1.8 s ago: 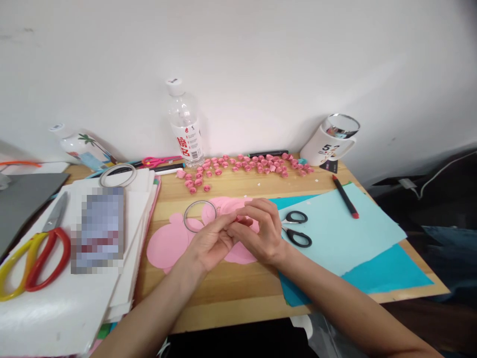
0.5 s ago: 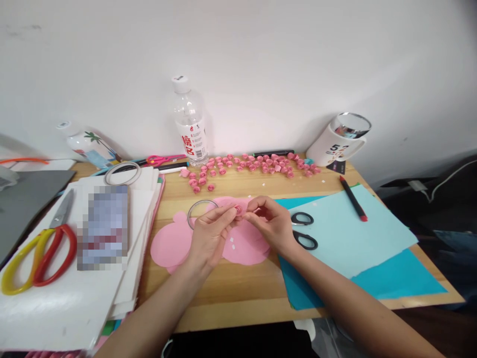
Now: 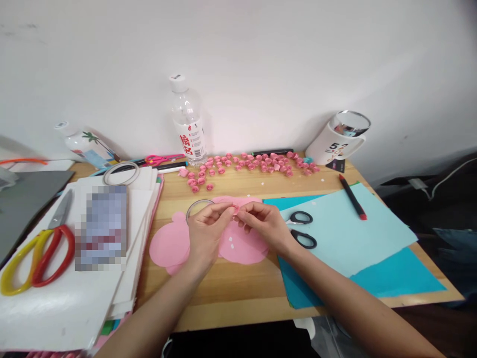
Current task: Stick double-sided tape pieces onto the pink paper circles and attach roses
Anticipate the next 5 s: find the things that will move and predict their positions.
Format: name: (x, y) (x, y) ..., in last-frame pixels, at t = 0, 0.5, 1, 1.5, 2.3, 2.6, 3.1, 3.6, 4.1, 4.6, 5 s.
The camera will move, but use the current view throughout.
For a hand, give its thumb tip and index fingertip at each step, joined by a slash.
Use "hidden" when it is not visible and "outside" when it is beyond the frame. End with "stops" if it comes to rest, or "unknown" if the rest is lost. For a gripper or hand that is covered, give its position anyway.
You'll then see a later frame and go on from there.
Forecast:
left hand: (235, 210)/(233, 205) (238, 211)/(239, 208) (239, 212)/(239, 209) (241, 215)/(243, 213) (240, 216)/(239, 210) (240, 216)/(237, 202) (241, 217)/(241, 212) (238, 214)/(240, 209) (244, 218)/(241, 201) (240, 215)/(242, 212) (231, 207)/(235, 204)
right hand: (238, 213)/(240, 220) (241, 211)/(244, 218) (239, 213)/(240, 217) (242, 216)/(246, 221) (240, 220)/(247, 229) (243, 213)/(250, 220) (241, 218)/(249, 224) (241, 216)/(244, 222) (243, 216)/(247, 222) (243, 218)/(247, 223) (248, 216)/(251, 220)

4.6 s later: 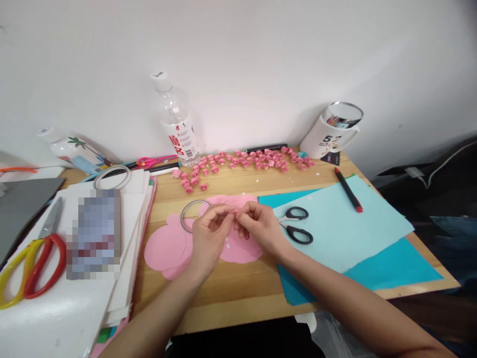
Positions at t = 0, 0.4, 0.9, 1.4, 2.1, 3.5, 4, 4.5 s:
small pink paper rose: (236, 213) (237, 209) (236, 215) (234, 212) (232, 214) (208, 200) hidden hidden
left hand: (233, 215)/(235, 212) (223, 208)/(228, 204) (235, 216)/(240, 214) (232, 214)/(236, 208) (233, 215)/(231, 210) (211, 199)/(212, 191) (205, 215)/(214, 206) (196, 220)/(205, 213)

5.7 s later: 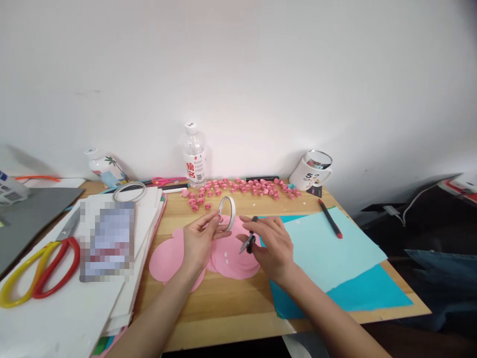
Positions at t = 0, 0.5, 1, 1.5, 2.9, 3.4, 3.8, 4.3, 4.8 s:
small pink paper rose: (220, 219) (220, 222) (219, 219) (221, 220) (219, 234) (219, 228) (227, 225) (231, 227) (232, 229)
thin roll of double-sided tape: (227, 214) (226, 216) (225, 216) (227, 218) (229, 238) (220, 227) stops
black-handled scissors: (250, 240) (236, 247) (254, 230) (252, 230) (283, 242) (283, 238) stops
left hand: (222, 217)/(219, 211) (222, 219)/(221, 215) (221, 218)/(219, 214) (223, 221)/(221, 217) (220, 225)/(221, 220) (218, 228)/(224, 223) (229, 227)/(231, 221) (232, 228)/(233, 222) (234, 229)/(234, 223)
right hand: (249, 232)/(243, 228) (242, 238)/(232, 237) (254, 231)/(247, 220) (259, 228)/(245, 221) (290, 239)/(279, 232) (268, 227)/(268, 233) (269, 226)/(270, 233) (265, 222)/(269, 230) (237, 231)/(241, 239)

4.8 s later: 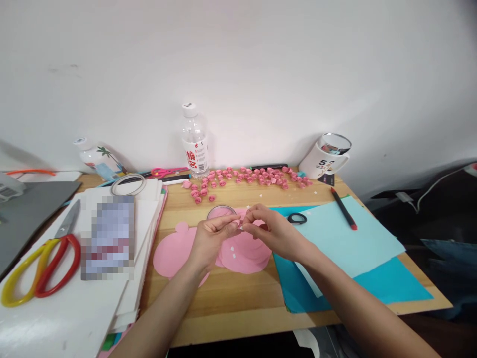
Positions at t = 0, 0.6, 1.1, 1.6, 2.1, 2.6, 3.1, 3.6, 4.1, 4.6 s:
left hand: (241, 224)/(240, 216) (242, 225)/(242, 218) (238, 221)/(238, 214) (240, 221)/(239, 216) (239, 223)/(239, 217) (240, 224)/(240, 218) (241, 224)/(242, 219) (242, 226)/(244, 220) (241, 226)/(243, 220) (232, 217)/(233, 212)
right hand: (244, 225)/(249, 234) (247, 224)/(249, 232) (241, 217)/(246, 212) (242, 220)/(244, 222) (241, 222)/(239, 225) (240, 223)/(240, 227) (241, 226)/(240, 229) (241, 229)/(242, 232) (243, 228)/(242, 233) (257, 223)/(254, 224)

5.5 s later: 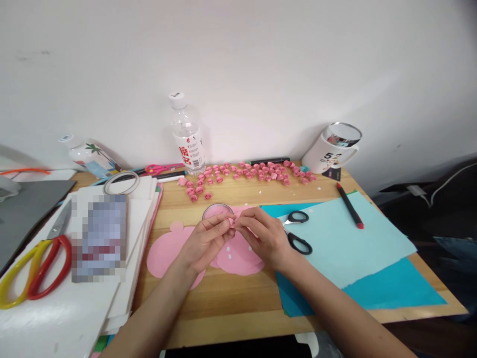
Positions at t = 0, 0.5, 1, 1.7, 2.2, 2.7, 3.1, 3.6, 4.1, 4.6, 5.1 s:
small pink paper rose: (233, 224) (233, 226) (235, 226) (235, 225) (232, 223) (233, 222) (231, 218) (232, 176) (226, 178) hidden hidden
thin roll of double-sided tape: (218, 219) (218, 219) (218, 219) (218, 219) (218, 219) (218, 219) (218, 219) (218, 219) (218, 219) (218, 220) (208, 220)
left hand: (231, 223)/(235, 220) (234, 226)/(236, 226) (237, 224)/(235, 220) (234, 221)/(237, 218) (231, 219)/(234, 217) (232, 220)/(233, 218) (228, 216)/(233, 216) (209, 210)/(213, 208) (203, 209)/(207, 203) (198, 214)/(198, 197) (208, 221)/(213, 206)
right hand: (242, 225)/(235, 227) (241, 224)/(235, 228) (237, 228)/(229, 221) (240, 226)/(236, 222) (238, 226)/(234, 224) (237, 225)/(234, 220) (240, 221)/(236, 220) (230, 178)/(231, 181) (229, 181)/(228, 179) (231, 209)/(234, 212) (221, 208)/(220, 213)

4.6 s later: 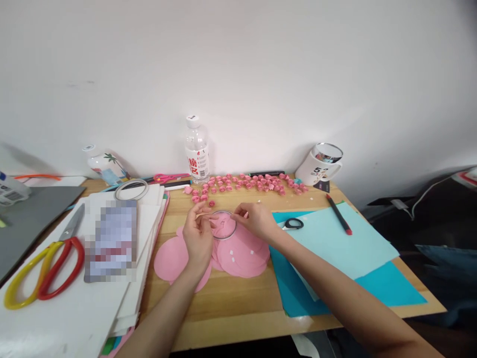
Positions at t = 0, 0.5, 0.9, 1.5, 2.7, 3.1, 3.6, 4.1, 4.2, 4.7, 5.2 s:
thin roll of double-sided tape: (222, 225) (213, 224) (190, 231) stops
pink paper spiral: (243, 240) (243, 240) (243, 240) (243, 240) (242, 237) (243, 238) (243, 233) (236, 214) (237, 214) (237, 220) (236, 234)
left hand: (206, 218)/(206, 203) (216, 223)/(220, 210) (213, 221)/(215, 207) (221, 223)/(223, 211) (237, 236)/(237, 217) (234, 234)/(235, 215) (232, 226)/(234, 230) (228, 216)/(226, 219) (230, 217)/(229, 220) (229, 220)/(228, 221) (231, 219)/(230, 224)
right hand: (234, 216)/(237, 218) (225, 214)/(225, 219) (217, 203)/(212, 205) (253, 225)/(251, 220) (254, 217)/(254, 218) (252, 218)/(252, 218) (254, 211)/(254, 215) (255, 204)/(252, 214) (252, 210)/(250, 211) (249, 213)/(247, 214) (244, 218)/(242, 219)

